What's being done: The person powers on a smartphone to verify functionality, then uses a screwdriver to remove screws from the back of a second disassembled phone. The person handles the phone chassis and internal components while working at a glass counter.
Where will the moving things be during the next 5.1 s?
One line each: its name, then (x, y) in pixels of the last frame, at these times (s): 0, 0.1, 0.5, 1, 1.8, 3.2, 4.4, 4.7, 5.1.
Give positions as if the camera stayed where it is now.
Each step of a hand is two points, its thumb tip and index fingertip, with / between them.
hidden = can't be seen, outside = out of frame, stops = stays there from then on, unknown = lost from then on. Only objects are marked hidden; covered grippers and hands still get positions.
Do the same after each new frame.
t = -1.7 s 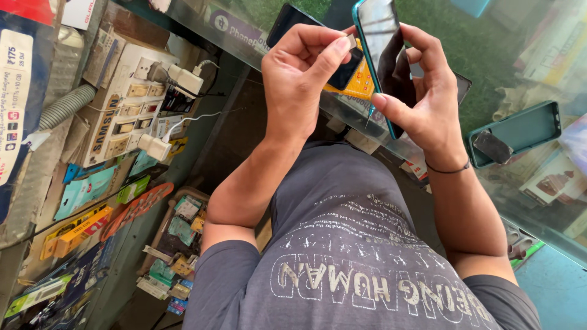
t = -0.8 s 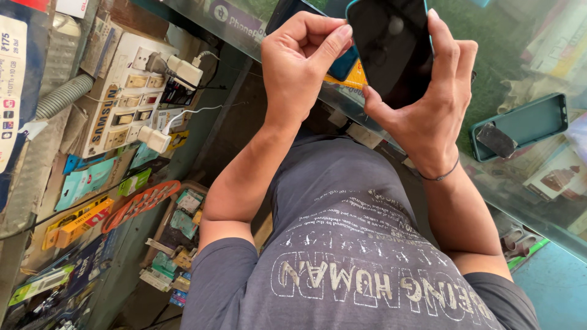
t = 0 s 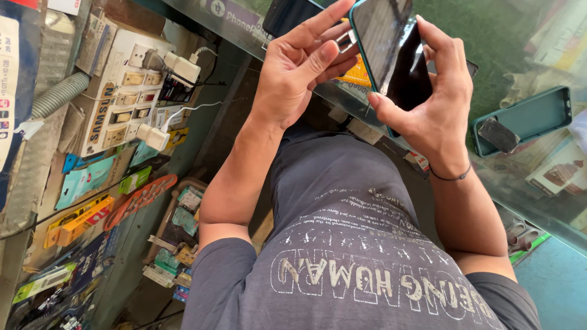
teal-edged Redmi smartphone: (393, 57) (392, 58) (392, 63) (391, 60) (386, 54) (391, 60) (385, 62) (383, 60) (373, 63)
left hand: (332, 45)/(341, 9) (333, 49)/(341, 13) (336, 54)/(343, 13) (335, 56)/(342, 13) (337, 43)/(332, 54) (346, 54)/(350, 9) (336, 59)/(337, 25) (329, 60)/(344, 35) (325, 53)/(386, 42)
right hand: (375, 96)/(419, 30) (373, 97)/(419, 29) (369, 102)/(417, 33) (371, 103)/(420, 36) (370, 101)/(426, 32) (372, 106)/(420, 39) (366, 101)/(430, 55) (361, 100)/(430, 55) (354, 107)/(420, 52)

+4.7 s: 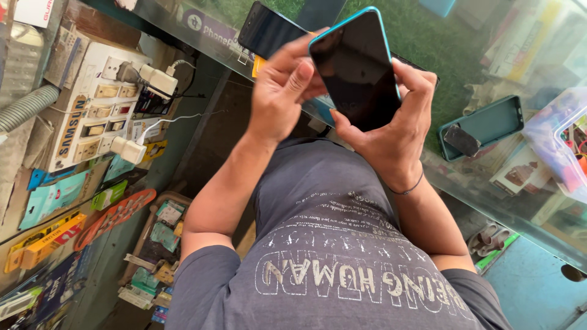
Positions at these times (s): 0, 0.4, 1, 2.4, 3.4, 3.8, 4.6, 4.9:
teal-edged Redmi smartphone: (355, 72) (346, 75) (339, 82) (340, 83) (339, 82) (337, 81) (327, 77) (325, 75)
left hand: (304, 72)/(317, 48) (300, 66)/(358, 56) (290, 58)/(355, 50) (293, 58)/(357, 50) (293, 56)/(357, 50) (292, 55)/(355, 49) (284, 47)/(345, 47) (283, 45)/(347, 47)
right hand: (337, 110)/(397, 68) (331, 117)/(388, 64) (358, 128)/(380, 82) (356, 122)/(379, 80) (354, 122)/(379, 80) (351, 121)/(377, 79) (340, 116)/(367, 76) (338, 114)/(364, 75)

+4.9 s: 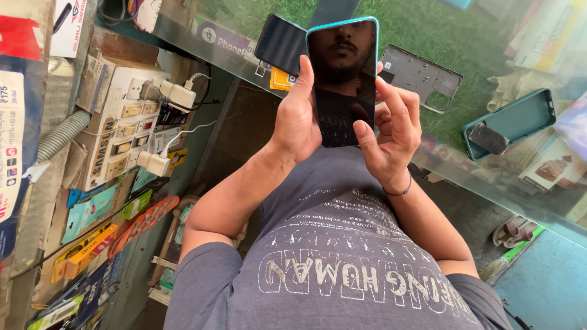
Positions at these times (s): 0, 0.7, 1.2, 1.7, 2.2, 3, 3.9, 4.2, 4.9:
teal-edged Redmi smartphone: (342, 82) (342, 80) (346, 85) (351, 89) (357, 93) (357, 94) (350, 89) (352, 97) (364, 91)
left hand: (299, 56)/(363, 52) (300, 55)/(362, 52) (304, 59)/(365, 56) (309, 65)/(373, 61) (315, 69)/(377, 66) (316, 72)/(377, 67) (317, 74)/(359, 71) (317, 74)/(359, 72) (329, 73)/(363, 63)
right hand: (357, 120)/(382, 79) (356, 119)/(382, 79) (360, 122)/(386, 82) (366, 124)/(391, 84) (372, 127)/(397, 87) (373, 129)/(399, 89) (328, 168)/(337, 87) (351, 170)/(348, 94) (339, 155)/(348, 63)

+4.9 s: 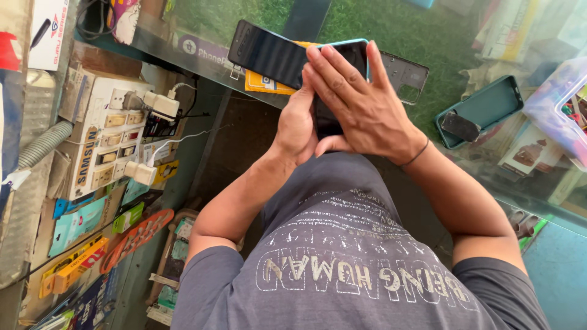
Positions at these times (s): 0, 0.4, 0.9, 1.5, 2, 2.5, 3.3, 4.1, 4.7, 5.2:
teal-edged Redmi smartphone: (339, 90) (343, 93) (336, 84) (344, 87) (338, 82) (330, 63) (431, 6) (421, 12) (413, 17) (413, 17)
left hand: (304, 74)/(336, 63) (307, 76)/(339, 67) (296, 65)/(338, 60) (303, 67)/(343, 68) (298, 62)/(337, 58) (285, 47)/(336, 41) (282, 81)/(306, 60) (291, 106)/(311, 87) (255, 83)/(237, 45) (267, 85)/(285, 37)
right hand: (317, 150)/(319, 62) (313, 137)/(332, 47) (346, 180)/(337, 114) (347, 190)/(319, 132) (336, 166)/(340, 94) (376, 106)/(385, 76) (456, 28)/(451, 17) (408, 47)/(445, 12) (338, 116)/(357, 86) (343, 106)/(356, 79)

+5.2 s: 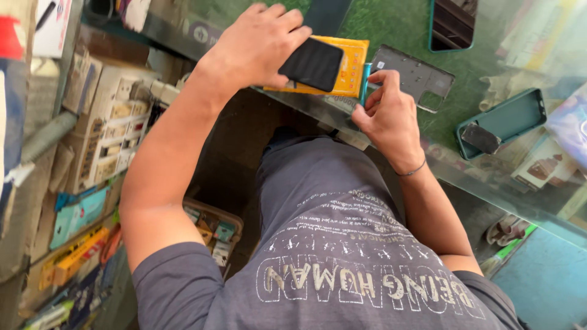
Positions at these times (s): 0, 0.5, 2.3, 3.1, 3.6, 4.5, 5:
black phone without back cover: (298, 59) (309, 62) (311, 60) (318, 55) (311, 59) stops
blue precision screwdriver: (364, 86) (416, 86) (339, 63) (476, 85) (405, 101) (391, 55) (401, 54)
yellow padded packet: (321, 66) (321, 66) (313, 54) (330, 49) (318, 53) stops
left hand: (280, 80)/(302, 31) (300, 56)/(307, 72) (298, 4)/(300, 7) (318, 69)/(304, 18) (291, 98)/(277, 21) (286, 100)/(273, 38) (286, 104)/(275, 35)
right hand: (357, 107)/(373, 80) (404, 98)/(409, 81) (333, 95)/(335, 40) (449, 87)/(454, 85) (395, 106)/(395, 91) (411, 58)/(434, 47) (420, 59)/(443, 52)

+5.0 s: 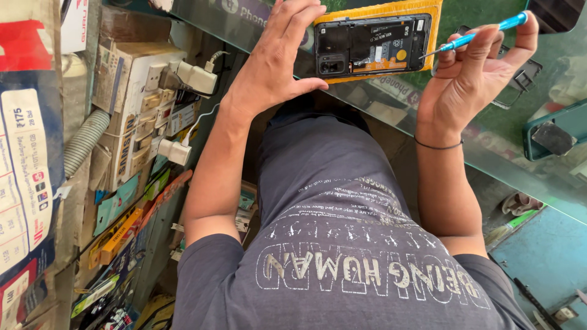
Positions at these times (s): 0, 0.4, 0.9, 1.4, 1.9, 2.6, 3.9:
black phone without back cover: (372, 46) (370, 47) (370, 49) (369, 51) (369, 51) (367, 52) (353, 43)
blue precision screwdriver: (475, 37) (479, 40) (484, 23) (478, 25) (466, 22) (445, 15) hidden
yellow padded packet: (379, 39) (378, 39) (383, 36) (382, 36) (383, 37) (382, 35) (372, 14)
left hand: (325, 88)/(321, 9) (334, 93)/(326, 2) (362, 86)/(367, 14) (360, 85)/(365, 17) (364, 86)/(366, 17) (360, 84)/(364, 16) (345, 73)/(352, 7)
right hand: (490, 36)/(518, 25) (493, 39)/(523, 29) (468, 18)/(540, 21) (455, 24)/(522, 25) (440, 24)/(506, 21) (416, 21)/(468, 8) (419, 11)/outside

